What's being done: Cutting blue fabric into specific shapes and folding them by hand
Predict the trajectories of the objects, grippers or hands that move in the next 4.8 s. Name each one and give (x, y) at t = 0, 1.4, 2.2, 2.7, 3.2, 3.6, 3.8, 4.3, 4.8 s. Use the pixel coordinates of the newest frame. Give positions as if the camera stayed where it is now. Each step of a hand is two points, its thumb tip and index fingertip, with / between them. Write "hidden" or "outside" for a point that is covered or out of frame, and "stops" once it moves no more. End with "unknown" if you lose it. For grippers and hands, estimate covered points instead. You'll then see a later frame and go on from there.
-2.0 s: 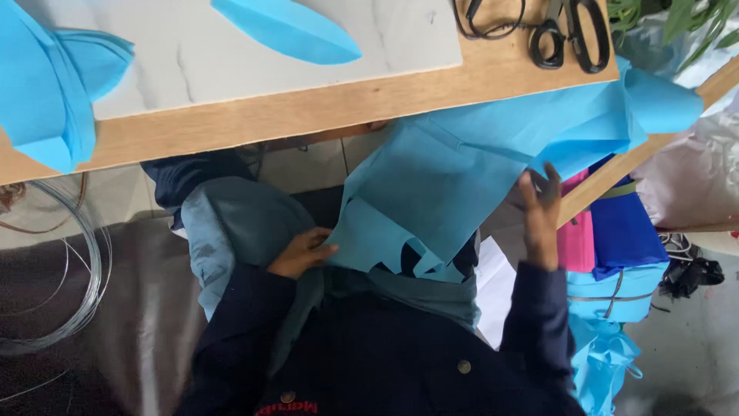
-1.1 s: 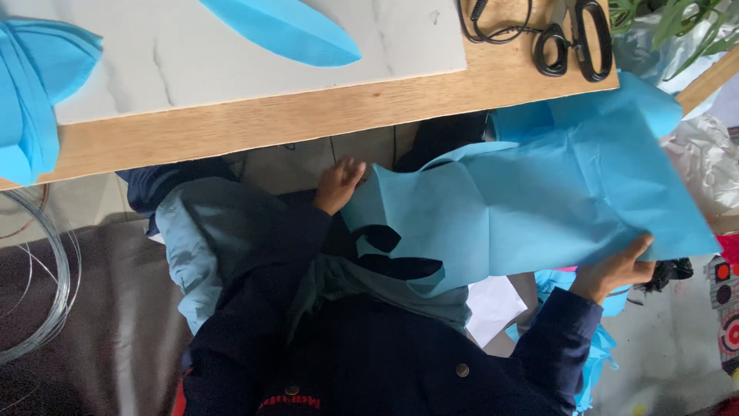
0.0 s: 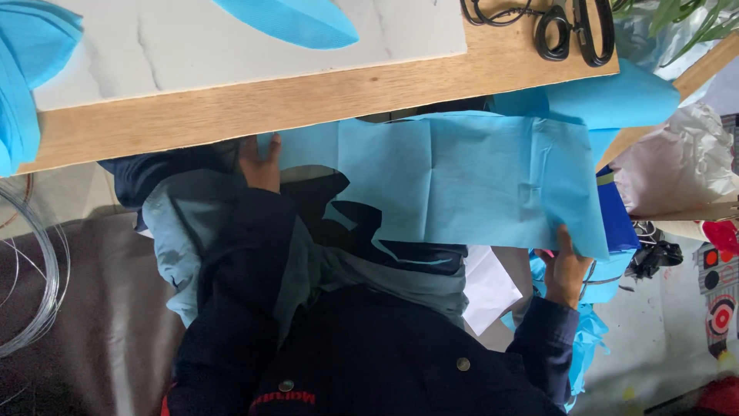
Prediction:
left hand: (278, 134)/(264, 130) (332, 176)/(320, 155) (350, 191)/(351, 178) (400, 222)/(407, 212) (369, 229)/(374, 224) (368, 223)/(363, 221) (371, 222)/(356, 217) (369, 211)/(361, 220) (369, 207)/(362, 216)
right hand: (565, 222)/(572, 221) (461, 263)/(467, 259) (476, 234)/(463, 219) (477, 227)/(467, 223) (474, 243)/(471, 244) (485, 238)/(489, 243) (484, 228)/(495, 240) (482, 226)/(495, 244) (479, 232)/(491, 244)

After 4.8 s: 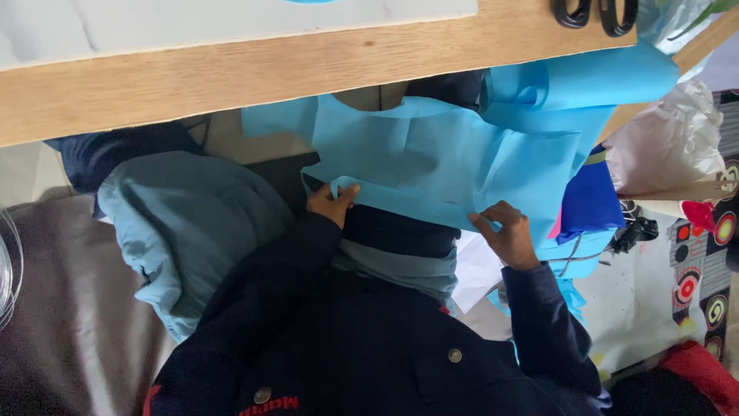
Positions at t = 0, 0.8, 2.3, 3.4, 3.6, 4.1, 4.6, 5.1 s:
large blue fabric sheet with cut edges: (433, 164) (449, 160) (449, 159) (445, 160) (445, 160) (441, 162) (445, 165) (451, 163)
left hand: (354, 187)/(347, 196) (382, 177)/(361, 175) (374, 182)/(353, 172) (401, 198)/(392, 196) (394, 189)/(387, 190) (332, 170)/(333, 173) (396, 182)/(394, 182) (365, 169)/(374, 170)
right hand: (470, 214)/(483, 227) (494, 221)/(502, 230) (391, 233)/(385, 201) (432, 241)/(422, 215) (431, 241)/(420, 215) (430, 241)/(421, 216) (407, 244)/(403, 212) (417, 245)/(421, 209)

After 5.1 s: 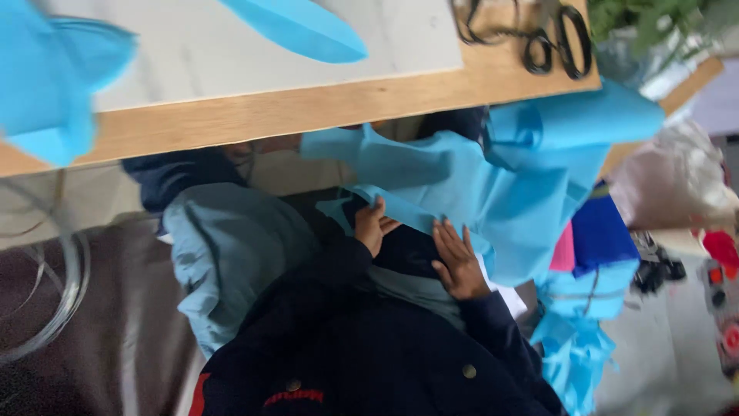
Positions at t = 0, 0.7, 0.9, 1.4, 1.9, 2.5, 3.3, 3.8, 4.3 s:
large blue fabric sheet with cut edges: (460, 191) (522, 200) (488, 196) (467, 199) (461, 183) (461, 183) (450, 178) (452, 175) (454, 183)
blue fabric petal: (296, 25) (281, 21) (294, 50) (385, 185) (432, 238) (437, 207) (442, 205) (420, 209) (412, 206)
left hand: (384, 198)/(392, 200) (383, 203)/(394, 223) (351, 181)/(359, 205) (388, 198)/(393, 195) (412, 231)/(417, 227) (398, 227)/(396, 226) (386, 207)/(384, 201) stops
right hand: (431, 262)/(433, 229) (342, 56)/(345, 41) (341, 76)/(341, 51) (394, 232)/(385, 210) (423, 248)/(419, 219) (462, 223)/(462, 218) (418, 208)/(425, 215) (398, 207)/(401, 201) (400, 206)/(400, 208)

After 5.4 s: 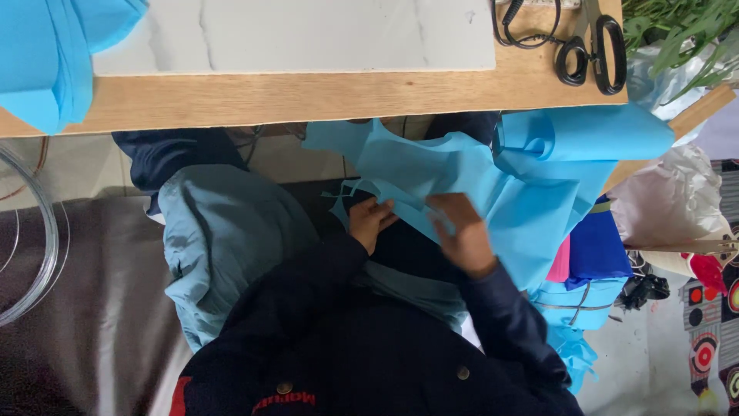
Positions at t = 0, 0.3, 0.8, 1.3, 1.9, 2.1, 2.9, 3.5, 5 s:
left hand: (395, 200)/(394, 199) (395, 198)/(381, 196) (391, 195)/(387, 193) (390, 195)/(389, 191) (387, 195)/(386, 192) (386, 193)/(388, 191) (386, 194)/(376, 189) (382, 196)/(379, 189) (377, 197)/(359, 194)
right hand: (431, 214)/(428, 204) (400, 219)/(396, 210) (411, 218)/(402, 212) (422, 222)/(403, 215) (421, 220)/(399, 215) (418, 219)/(400, 216) (424, 221)/(411, 219) (425, 227)/(415, 226) (417, 222)/(414, 222)

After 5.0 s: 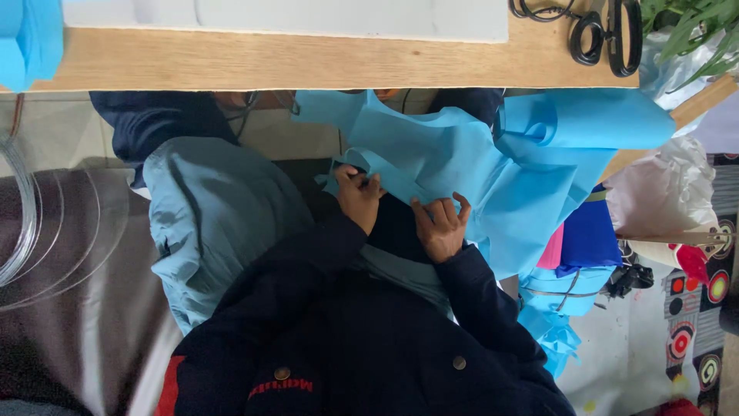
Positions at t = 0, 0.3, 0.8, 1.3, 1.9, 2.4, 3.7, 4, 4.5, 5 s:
left hand: (376, 178)/(358, 175) (376, 179)/(380, 170) (389, 185)/(377, 169) (390, 181)/(383, 191) (392, 186)/(389, 175) (399, 190)/(384, 171) (413, 197)/(392, 175) (414, 194)/(390, 170) stops
right hand: (416, 205)/(413, 205) (420, 203)/(413, 205) (418, 204)/(415, 206) (416, 201)/(413, 205) (416, 201)/(414, 205) (420, 205)/(417, 208) (427, 208)/(425, 213) (433, 207)/(431, 208) stops

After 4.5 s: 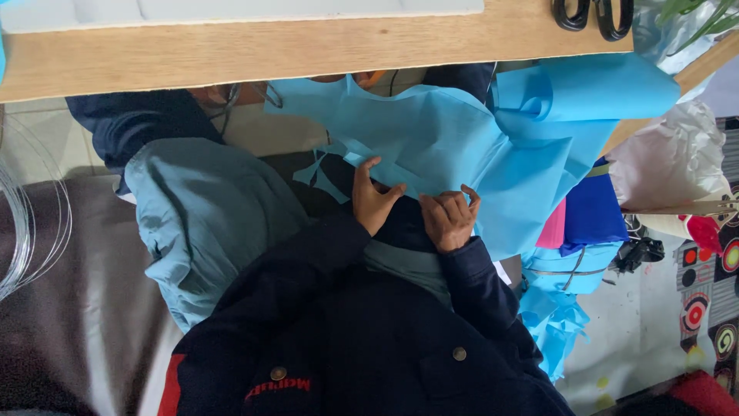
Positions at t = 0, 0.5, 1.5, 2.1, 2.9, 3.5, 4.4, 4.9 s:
large blue fabric sheet with cut edges: (453, 148) (450, 147) (477, 146) (455, 141) (468, 151) stops
black-handled scissors: (592, 9) (592, 9) (592, 9) outside (530, 256) (462, 236) (459, 228) (457, 228)
left hand: (403, 184)/(378, 160) (404, 181)/(380, 157) (434, 175)/(406, 143) (427, 170)/(398, 142) (428, 165)/(396, 132) (435, 162)/(401, 125) (432, 170)/(401, 133) (435, 172)/(406, 135)
right hand: (423, 199)/(423, 200) (426, 199)/(422, 201) (509, 213)/(515, 209) (567, 11)/outside (520, 319)/(503, 252) (474, 258)/(446, 236) (451, 246)/(446, 217) (446, 249)/(445, 220)

